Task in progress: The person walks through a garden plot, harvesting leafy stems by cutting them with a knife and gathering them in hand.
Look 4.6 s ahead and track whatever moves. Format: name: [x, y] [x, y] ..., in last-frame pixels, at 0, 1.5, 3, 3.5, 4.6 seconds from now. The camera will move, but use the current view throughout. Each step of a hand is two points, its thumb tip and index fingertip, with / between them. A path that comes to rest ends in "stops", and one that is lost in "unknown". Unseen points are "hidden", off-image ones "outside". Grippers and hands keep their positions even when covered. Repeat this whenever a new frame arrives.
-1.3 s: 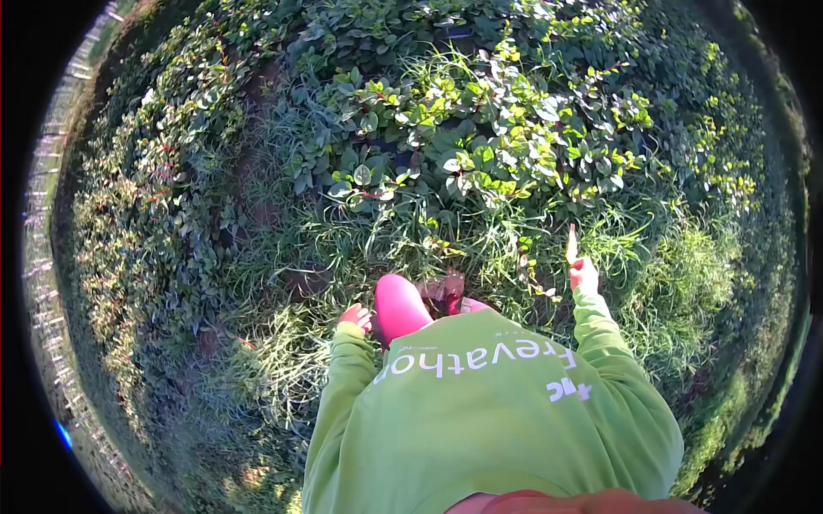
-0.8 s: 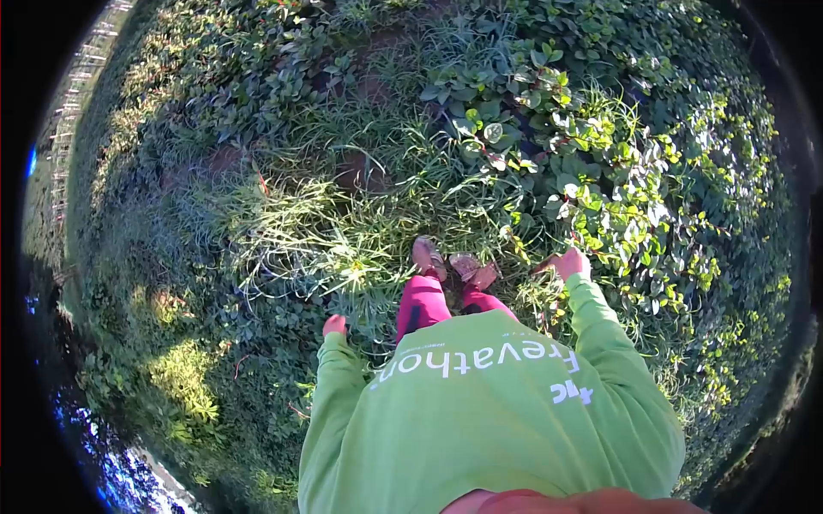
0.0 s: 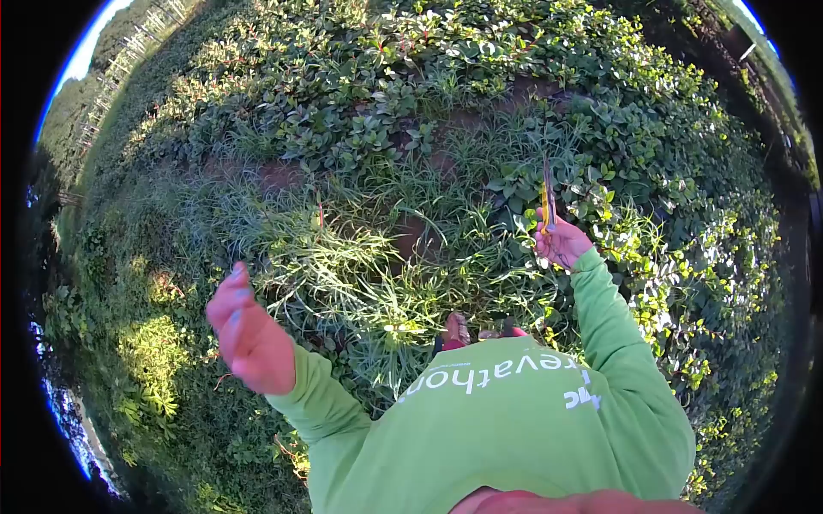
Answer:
knife with a wooden handle: [549, 203] [572, 270] [583, 159] [588, 59] [589, 9]
left hand: [250, 372]/[255, 323] [376, 492]/outside outside outside outside
right hand: [550, 228]/[541, 214] [560, 300]/[563, 294] [567, 166]/[567, 164] [581, 63]/[584, 64] [588, 8]/[588, 11]

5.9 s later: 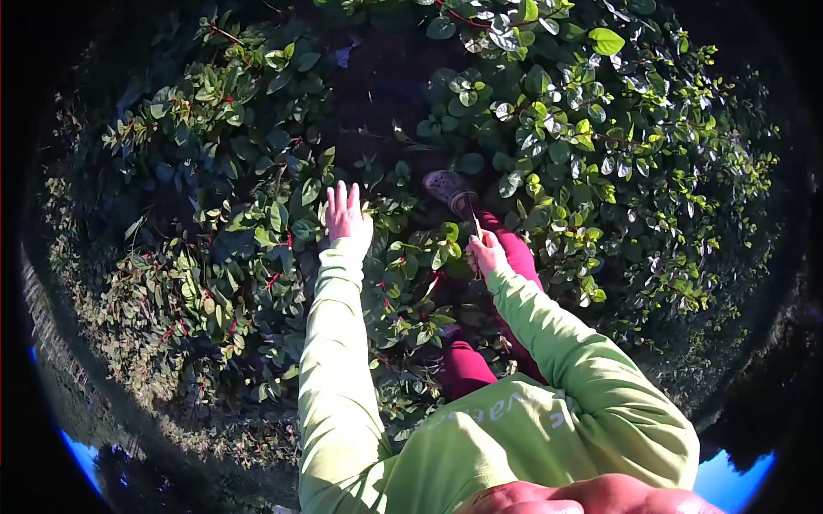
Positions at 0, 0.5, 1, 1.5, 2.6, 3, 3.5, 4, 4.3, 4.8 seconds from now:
knife with a wooden handle: [476, 227] [472, 179] [503, 181] [526, 184] [553, 185] [566, 185] [368, 23] [177, 71] [177, 44] [124, 99]
bunch of leafy red stems: hidden [397, 155] [423, 176] [398, 202] [430, 183] [328, 256] [265, 314] [229, 340] [243, 362] [154, 347]
left hand: [360, 216]/[355, 185] [390, 170]/[390, 163] [402, 187]/[400, 188] [418, 200]/[425, 197] [417, 201]/[428, 202] [321, 290]/[347, 281] [277, 335]/[282, 317] [238, 351]/[245, 339] [239, 372]/[254, 360] [154, 357]/[160, 347]
right hand: [472, 235]/[473, 234] [473, 184]/[476, 179] [495, 196]/[494, 183] [523, 198]/[531, 188] [546, 180]/[547, 174] [575, 203]/[579, 202] [375, 42]/[378, 35] [183, 73]/[188, 64] [185, 47]/[184, 43] [128, 105]/[127, 103]

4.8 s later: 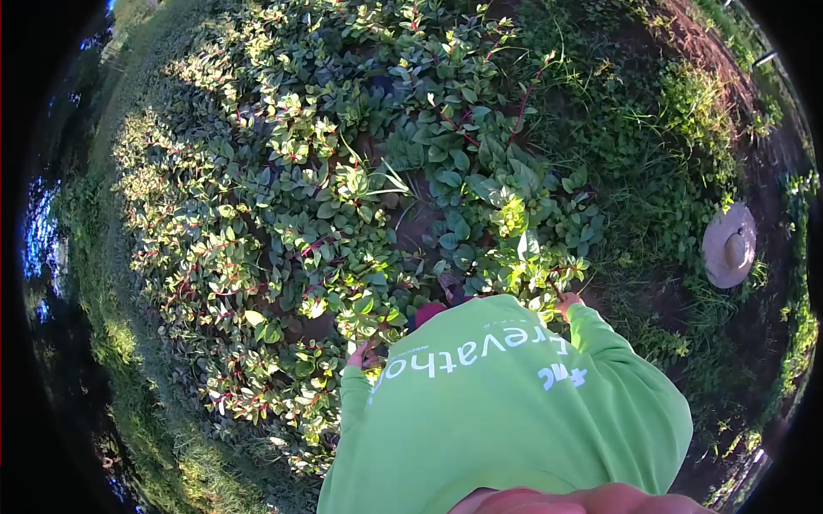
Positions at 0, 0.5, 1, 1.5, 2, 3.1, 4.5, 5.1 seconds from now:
knife with a wooden handle: [559, 294] [478, 150] [433, 88] [424, 125] [480, 163] [461, 131] [397, 91] [428, 101]
bunch of leafy red stems: [370, 334] [322, 224] [335, 142] [426, 143] [428, 142] [421, 130] [385, 105] [369, 101]
left hand: [365, 340]/[375, 342] [327, 229]/[334, 227] [345, 142]/[352, 149] [433, 142]/[437, 147] [434, 141]/[440, 147] [420, 130]/[426, 134] [386, 108]/[390, 110] [369, 105]/[372, 107]
right hand: [555, 304]/[557, 301] [474, 165]/[479, 155] [426, 96]/[444, 78] [423, 132]/[428, 130] [484, 165]/[487, 168] [460, 135]/[468, 131] [397, 93]/[398, 91] [437, 101]/[433, 102]

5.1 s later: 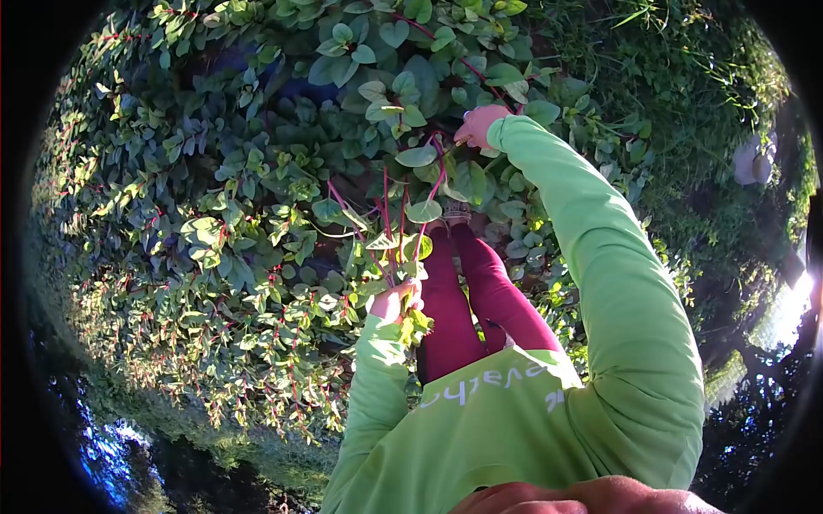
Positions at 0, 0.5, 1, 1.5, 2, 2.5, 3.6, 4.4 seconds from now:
knife with a wooden handle: [457, 139] [445, 24] [482, 159] [501, 175] [546, 101] [542, 127] [536, 214] [337, 239]
bunch of leafy red stems: [396, 263] [391, 269] [425, 266] [392, 283] [386, 272] [451, 273] [372, 383] [343, 220]
left hand: [412, 281]/[419, 281] [383, 273]/[391, 279] [397, 266]/[438, 264] [394, 311]/[402, 290] [370, 293]/[385, 288] [437, 271]/[459, 282] [368, 401]/[382, 382] [347, 206]/[363, 204]
right hand: [478, 139]/[464, 134] [433, 45]/[439, 41] [472, 180]/[472, 172] [519, 182]/[516, 168] [549, 78]/[539, 82] [523, 140]/[514, 134] [532, 223]/[538, 211] [355, 241]/[351, 229]

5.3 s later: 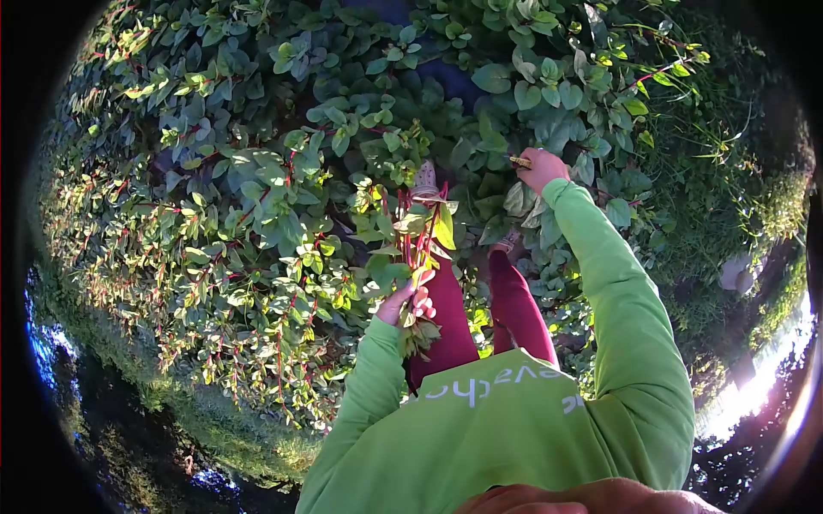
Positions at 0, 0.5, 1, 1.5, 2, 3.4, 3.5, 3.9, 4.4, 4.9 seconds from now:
knife with a wooden handle: [514, 161] [378, 168] [367, 145] [357, 124] [395, 157] [271, 181] [257, 195] [275, 266] [258, 208] [274, 187]
bunch of leafy red stems: [414, 263] [355, 267] [361, 262] [363, 282] [379, 184] [357, 304] [355, 305] [314, 296] [305, 226] [308, 245]
left hand: [415, 283]/[429, 281] [349, 273]/[361, 263] [371, 265]/[380, 271] [374, 296]/[382, 306] [372, 165]/[388, 161] [359, 323]/[363, 320] [357, 322]/[359, 319] [307, 297]/[308, 291] [304, 223]/[310, 212] [305, 248]/[315, 239]
right hand: [526, 170]/[525, 156] [378, 186]/[384, 174] [325, 198]/[320, 188] [368, 130]/[364, 117] [394, 176]/[402, 159] [287, 179]/[279, 170] [264, 200]/[256, 190] [281, 254]/[272, 252] [266, 209]/[259, 202] [272, 177]/[268, 176]

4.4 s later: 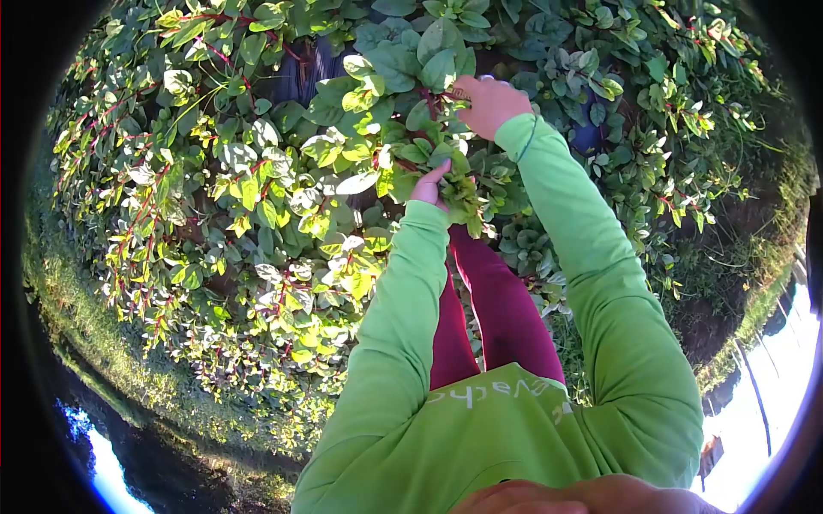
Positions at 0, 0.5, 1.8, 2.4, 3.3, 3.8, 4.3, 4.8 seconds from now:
knife with a wooden handle: [453, 95] [441, 83] [501, 117] [511, 125] [569, 296] [557, 351] [621, 336] [616, 343]
bunch of leafy red stems: [435, 161] [409, 174] [352, 340] [273, 359] hidden hidden hidden hidden
left hand: [446, 161]/[456, 160] [409, 175]/[424, 179] [365, 357]/[372, 333] [317, 369]/[306, 365] [596, 339]/[583, 339] [456, 298]/[448, 285] [480, 279]/[481, 267] [601, 299]/[591, 294]
right hand: [465, 113]/[461, 94] [462, 81]/[451, 69] [516, 135]/[504, 117] [495, 149]/[501, 145] [552, 302]/[553, 305] [549, 351]/[546, 353] [629, 330]/[626, 327] [621, 339]/[621, 331]

